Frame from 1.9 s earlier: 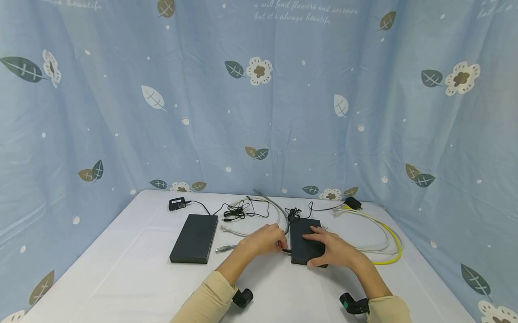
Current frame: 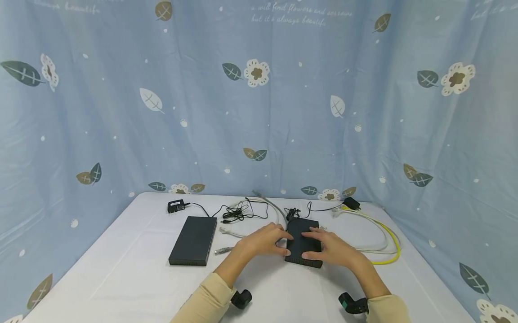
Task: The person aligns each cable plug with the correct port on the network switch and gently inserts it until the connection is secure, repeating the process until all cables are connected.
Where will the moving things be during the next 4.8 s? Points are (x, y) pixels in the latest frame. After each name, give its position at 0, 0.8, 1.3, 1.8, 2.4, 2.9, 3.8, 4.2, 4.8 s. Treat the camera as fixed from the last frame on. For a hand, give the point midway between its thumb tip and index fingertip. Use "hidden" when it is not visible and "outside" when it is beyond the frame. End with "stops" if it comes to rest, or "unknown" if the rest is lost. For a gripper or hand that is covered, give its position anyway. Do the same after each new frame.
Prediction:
left hand: (290, 251) (291, 256) (299, 256) (317, 253) (317, 252) (314, 254) (309, 253) stops
right hand: (303, 246) (334, 237) (342, 241) (345, 243) (344, 245) (346, 243) (345, 243) (343, 241) (342, 247)

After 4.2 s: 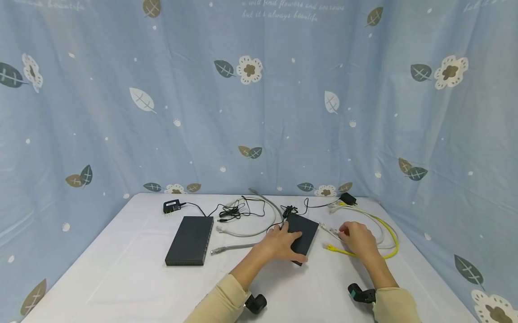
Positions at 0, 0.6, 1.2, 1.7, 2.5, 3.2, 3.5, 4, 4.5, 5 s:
right hand: (340, 237) (339, 243) (332, 243) (332, 239) (331, 241) (326, 244) stops

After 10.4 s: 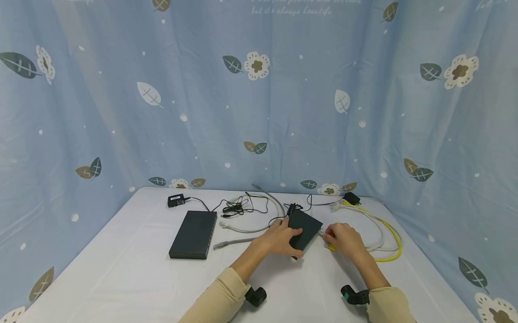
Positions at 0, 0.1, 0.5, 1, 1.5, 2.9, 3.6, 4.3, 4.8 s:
right hand: (324, 240) (324, 240) (324, 240) (324, 240) (324, 240) (324, 240) (331, 234) (340, 232) (344, 237)

